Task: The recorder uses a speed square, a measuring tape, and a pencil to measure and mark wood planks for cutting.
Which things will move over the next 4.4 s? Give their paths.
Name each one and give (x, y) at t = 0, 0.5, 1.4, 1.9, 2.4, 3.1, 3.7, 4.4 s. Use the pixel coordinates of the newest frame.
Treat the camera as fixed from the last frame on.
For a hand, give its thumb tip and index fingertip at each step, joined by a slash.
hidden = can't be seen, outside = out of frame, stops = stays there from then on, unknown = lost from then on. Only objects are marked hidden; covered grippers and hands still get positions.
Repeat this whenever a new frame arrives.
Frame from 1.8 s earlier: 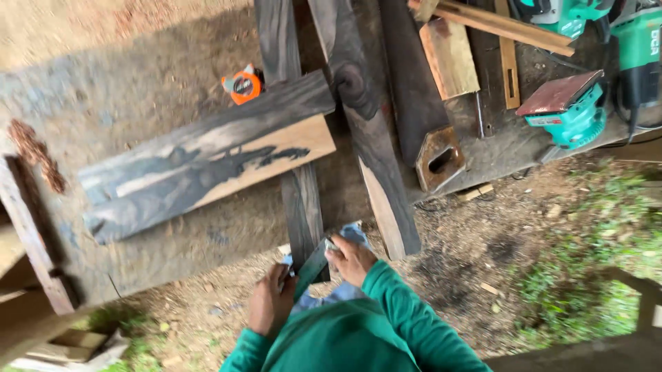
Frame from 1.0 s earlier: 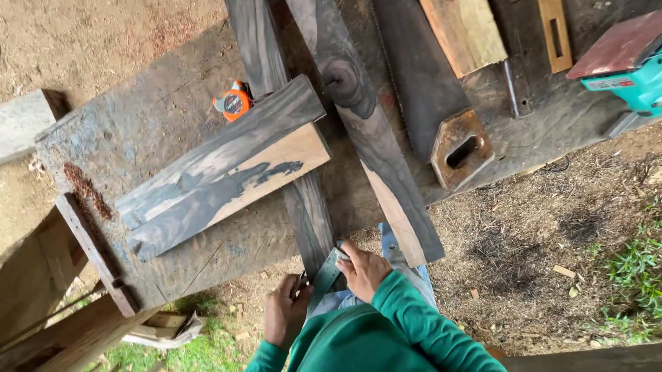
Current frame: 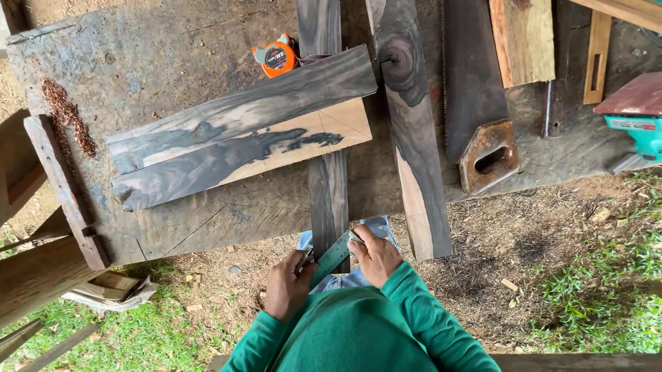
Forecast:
metal try square: (333, 257) (334, 258) (342, 251) (334, 258) (341, 252) (328, 263) (172, 200) (239, 201)
slim marking pencil: (304, 260) (304, 261) (320, 257) (286, 282) (320, 256) (282, 256) (125, 234) (189, 211)
left hand: (314, 266)/(308, 258) (314, 266)/(307, 258) (328, 260)/(330, 249) (296, 276)/(295, 271) (323, 260)/(325, 251) (308, 296)/(294, 270) (181, 242)/(157, 237) (225, 240)/(205, 219)
right hand: (351, 244)/(355, 236) (350, 243)/(353, 234) (349, 244)/(354, 232) (351, 243)/(355, 234) (349, 244)/(354, 238) (359, 249)/(361, 250) (364, 255)/(366, 247) (397, 234)/(393, 239)

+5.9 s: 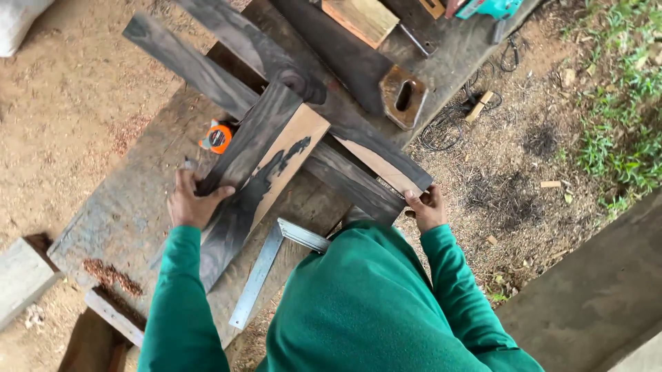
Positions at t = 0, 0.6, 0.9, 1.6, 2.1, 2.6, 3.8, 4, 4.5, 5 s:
metal try square: (270, 249) (270, 249) (270, 249) (270, 249) (270, 249) (270, 249) (261, 228) (259, 239) (261, 244) (255, 235)
slim marking pencil: (187, 165) (93, 247) (84, 258) (226, 195) (94, 262) (154, 156) (247, 217) (228, 248) (219, 273) (226, 295)
orange tape measure: (217, 138) (217, 138) (217, 138) (217, 138) (217, 138) (217, 138) (429, 13) (425, 15) (409, 30) (409, 30)
short dark plank: (230, 170) (145, 216) (133, 232) stops
short two-tone plank: (257, 193) (257, 193) (257, 193) (251, 201) (127, 252) (106, 252) stops
long dark plank with a knot: (305, 91) (305, 96) (303, 92) (298, 92) (302, 94) (303, 90) (288, 94) stops
left hand: (229, 189)/(196, 179) (146, 236)/(116, 250) (125, 244)/(102, 259) (265, 223)/(241, 209) (161, 261)/(121, 265) (210, 171)/(177, 157) (268, 231)/(261, 223) (263, 254)/(245, 247) (253, 274)/(235, 273) (251, 307)/(241, 298)
right hand: (410, 191)/(418, 185) (418, 195)/(425, 185) (417, 193)/(424, 184) (412, 191)/(419, 184) (411, 191)/(417, 183) (409, 189)/(418, 179) (433, 19)/(440, 7) (431, 16)/(441, 6) (375, 99)/(376, 87) (343, 240)/(339, 230)

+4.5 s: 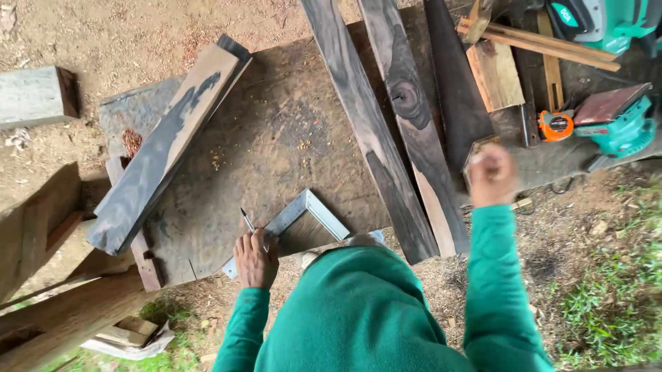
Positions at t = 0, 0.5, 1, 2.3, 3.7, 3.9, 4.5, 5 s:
metal try square: (290, 214) (289, 204) (273, 225) (228, 216) (211, 199) (199, 196) (203, 197) (198, 207)
slim marking pencil: (248, 221) (243, 243) (222, 271) (192, 280) (177, 256) (171, 253) (178, 260) (209, 259)
long dark plank: (363, 112) (363, 112) (368, 131) (364, 192) (367, 152) (367, 152) (369, 149) (369, 155)
long dark plank with a knot: (409, 106) (409, 106) (409, 106) (409, 106) (409, 106) (409, 106) (395, 124) (393, 128)
left hand: (276, 239)/(262, 229) (256, 265)/(254, 253) (252, 286)/(242, 286) (229, 281)/(213, 286) (213, 247)/(188, 247) (208, 242)/(183, 245) (212, 254)/(192, 253) (245, 253)/(221, 248)
right hand: (476, 160)/(485, 151) (375, 263)/(377, 253) (353, 150)/(383, 115) (353, 207)/(380, 176) (447, 201)/(458, 191) (497, 280)/(480, 272) (468, 259)/(441, 244) (459, 258)/(437, 244)

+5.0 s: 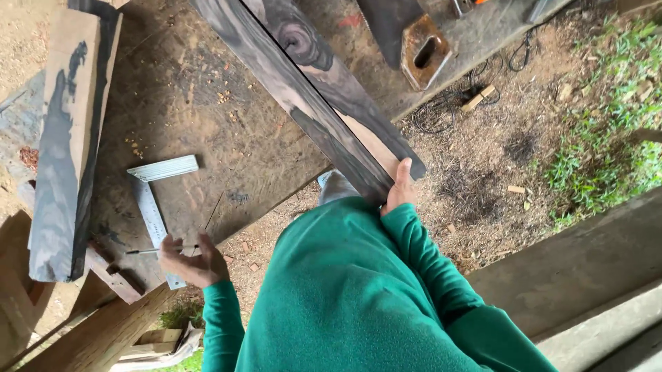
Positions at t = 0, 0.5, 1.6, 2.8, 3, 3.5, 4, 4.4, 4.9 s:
slim marking pencil: (160, 250) (190, 227) hidden hidden hidden hidden (259, 248) (210, 248) (146, 247)
long dark plank: (288, 87) (301, 82) (348, 125) (304, 202) (258, 161) (250, 76) (269, 95) (277, 65) (271, 57)
long dark plank with a knot: (303, 50) (316, 39) (382, 94) (272, 220) (223, 181) (207, 102) (199, 119) (191, 109) (191, 109)
left hand: (199, 233)/(170, 235) (235, 213)/(197, 213) outside unknown
right hand: (412, 163)/(393, 161) (418, 151)/(401, 155) (477, 204)/(485, 192) (203, 69)/(196, 52) (175, 42)/(158, 15) (340, 204)/(338, 197) (343, 195)/(343, 196) (364, 157)/(372, 151) (354, 138)/(363, 136)

